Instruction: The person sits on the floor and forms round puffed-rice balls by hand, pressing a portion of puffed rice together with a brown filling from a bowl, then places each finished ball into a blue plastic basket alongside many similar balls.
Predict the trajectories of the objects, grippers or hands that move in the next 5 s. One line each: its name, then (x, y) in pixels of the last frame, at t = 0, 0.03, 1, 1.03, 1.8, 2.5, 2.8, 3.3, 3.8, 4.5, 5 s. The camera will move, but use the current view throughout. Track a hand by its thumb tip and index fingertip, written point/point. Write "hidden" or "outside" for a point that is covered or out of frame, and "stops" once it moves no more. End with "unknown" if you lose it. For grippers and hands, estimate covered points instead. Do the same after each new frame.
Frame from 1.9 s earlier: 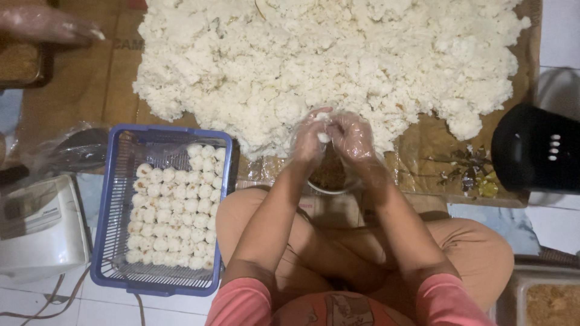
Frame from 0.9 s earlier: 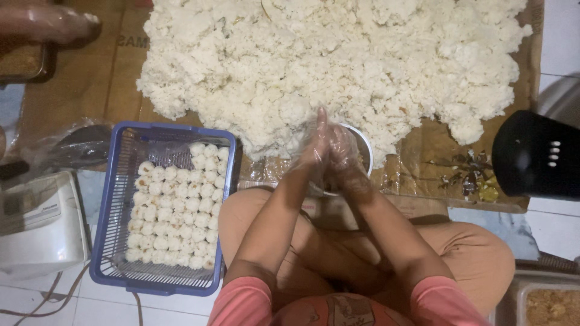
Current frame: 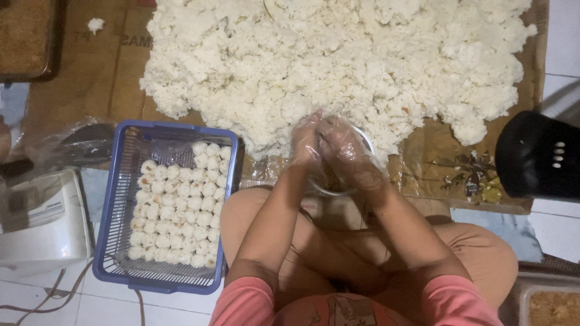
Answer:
white stuffed rice ball: (321, 136) (321, 136) (291, 121) (277, 120) (200, 163) (189, 162) stops
white stuffed rice ball: hidden hidden hidden hidden hidden hidden hidden (320, 134) (314, 121) (325, 132) (328, 122)
left hand: (320, 114)/(322, 112) (324, 117)/(325, 113) (302, 113)/(300, 114) (289, 113)/(287, 114) (215, 146)/(211, 153) (329, 124)/(332, 118) (329, 117)/(331, 117) (310, 113)/(332, 118) (313, 114)/(313, 114) (318, 124)/(322, 119) (322, 119)/(318, 114)
right hand: (320, 135)/(313, 128) (320, 135)/(312, 128) (336, 133)/(339, 131) (343, 132)/(347, 134) (396, 147)/(401, 142) (398, 129)/(398, 127) (377, 123)/(375, 121) (325, 163)/(325, 126) (331, 145)/(324, 139) (335, 131)/(332, 121) (332, 124)/(335, 117)

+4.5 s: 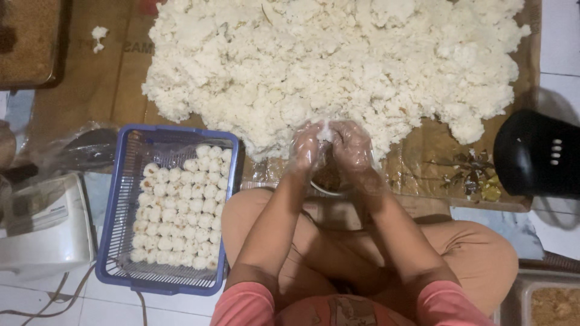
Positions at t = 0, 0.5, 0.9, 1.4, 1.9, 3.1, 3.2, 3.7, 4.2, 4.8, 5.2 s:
left hand: (318, 126)/(322, 121) (321, 120)/(317, 116) (325, 116)/(310, 119) (327, 117)/(309, 117) (319, 131)/(324, 118) (321, 124)/(321, 120) (319, 122)/(315, 112) (322, 128)/(319, 110) (320, 129)/(325, 105) (320, 124)/(325, 114) (313, 120)/(328, 106)
right hand: (334, 132)/(331, 122) (332, 125)/(334, 119) (334, 123)/(332, 116) (336, 122)/(333, 115) (327, 121)/(333, 118) (343, 123)/(344, 115) (343, 118)/(346, 110) (381, 128)/(382, 125) (331, 134)/(330, 132) (331, 130)/(329, 122) (328, 132)/(327, 129)

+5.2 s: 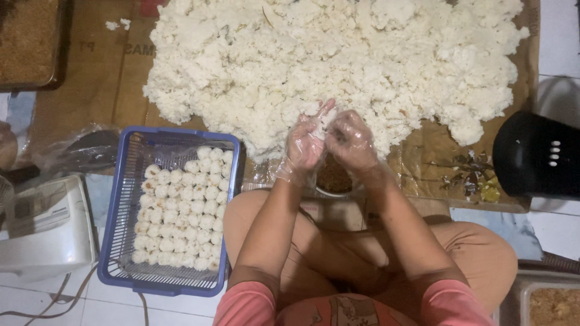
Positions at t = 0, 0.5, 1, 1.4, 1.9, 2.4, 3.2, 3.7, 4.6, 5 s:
left hand: (314, 121)/(328, 107) (320, 124)/(322, 109) (321, 124)/(317, 110) (316, 126)/(322, 106) (321, 124)/(321, 105) (322, 117)/(324, 115) (322, 121)/(319, 114) (316, 119)/(325, 115) (321, 123)/(313, 121) (318, 115)/(320, 110)
right hand: (328, 134)/(328, 131) (324, 134)/(323, 131) (327, 128)/(330, 123) (335, 122)/(336, 119) (363, 131)/(363, 130) (407, 122)/(410, 118) (399, 110)/(400, 106) (382, 113)/(383, 108) (331, 119)/(329, 113) (357, 99)/(360, 95)

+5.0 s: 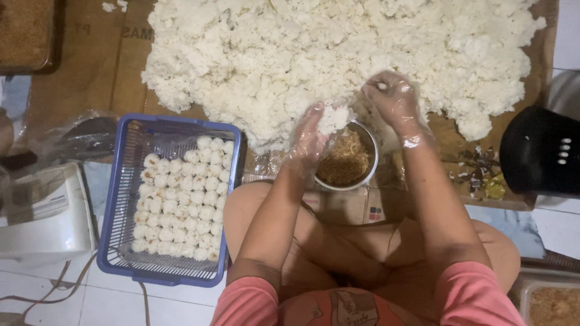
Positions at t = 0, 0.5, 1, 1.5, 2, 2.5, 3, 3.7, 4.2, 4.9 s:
white stuffed rice ball: (333, 119) (331, 117) (331, 124) (330, 119) (318, 135) (326, 129) (321, 135) (336, 123) (172, 156) hidden
left hand: (322, 106)/(323, 101) (331, 117)/(323, 102) (321, 111)/(331, 111) (317, 111)/(324, 107) (311, 110)/(331, 119) (315, 110)/(325, 121) (318, 118)/(311, 117) (337, 99)/(342, 110) (182, 148)/(182, 148) (223, 126)/(215, 121)
right hand: (362, 90)/(365, 86) (319, 169)/(323, 162) (343, 128)/(342, 122) (357, 125)/(355, 122) (316, 135)/(318, 127) (337, 105)/(331, 116) (327, 145)/(320, 126) (340, 124)/(339, 118) (399, 140)/(405, 131) (393, 138)/(397, 132)

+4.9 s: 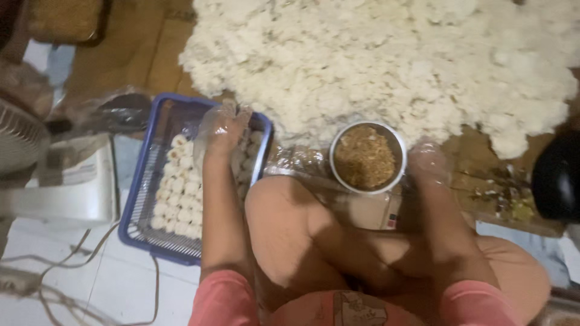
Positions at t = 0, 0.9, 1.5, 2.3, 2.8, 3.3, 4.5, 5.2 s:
white stuffed rice ball: hidden hidden hidden (354, 115) (351, 115) (364, 126) (364, 127) (355, 132)
left hand: (251, 115)/(243, 109) (353, 105)/(347, 103) (355, 108)/(353, 105) (345, 100)/(359, 100) (352, 111)/(346, 103) (361, 118)/(364, 110) (350, 104)/(359, 120) (354, 108)/(355, 115)
right hand: (417, 148)/(422, 142) (418, 156)/(419, 149) (408, 128)/(407, 127) (367, 126)/(370, 121) (351, 158)/(358, 158) (367, 121)/(365, 119) (381, 103)/(367, 115) (354, 128)/(346, 120)

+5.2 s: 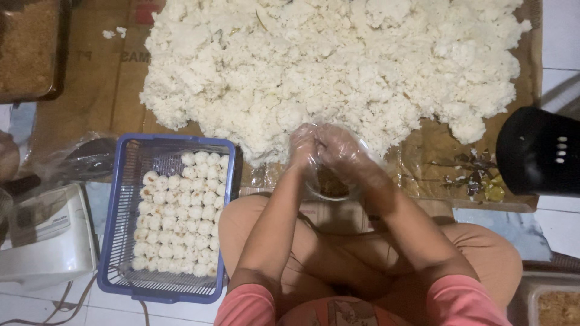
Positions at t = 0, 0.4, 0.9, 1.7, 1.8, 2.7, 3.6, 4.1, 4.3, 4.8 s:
white stuffed rice ball: (318, 143) (325, 138) (230, 126) (190, 165) (189, 166) (177, 170) stops
white stuffed rice ball: hidden hidden hidden hidden hidden (312, 135) (328, 135) (327, 138) (325, 131) (321, 137)
left hand: (316, 119)/(321, 124) (314, 114)/(327, 125) (238, 125)/(230, 126) (210, 149)/(198, 149) (222, 135)/(213, 128) (306, 113)/(329, 115) (319, 133)/(327, 122) (324, 127)/(336, 119) (318, 125)/(324, 114) (307, 122)/(323, 124)
right hand: (316, 139)/(308, 132) (330, 139)/(324, 128) (356, 131)/(364, 131) (422, 122)/(426, 124) (413, 115)/(417, 115) (320, 149)/(314, 125) (337, 136)/(336, 134) (328, 131)/(319, 128) (335, 132)/(331, 127) (321, 140)/(320, 129)

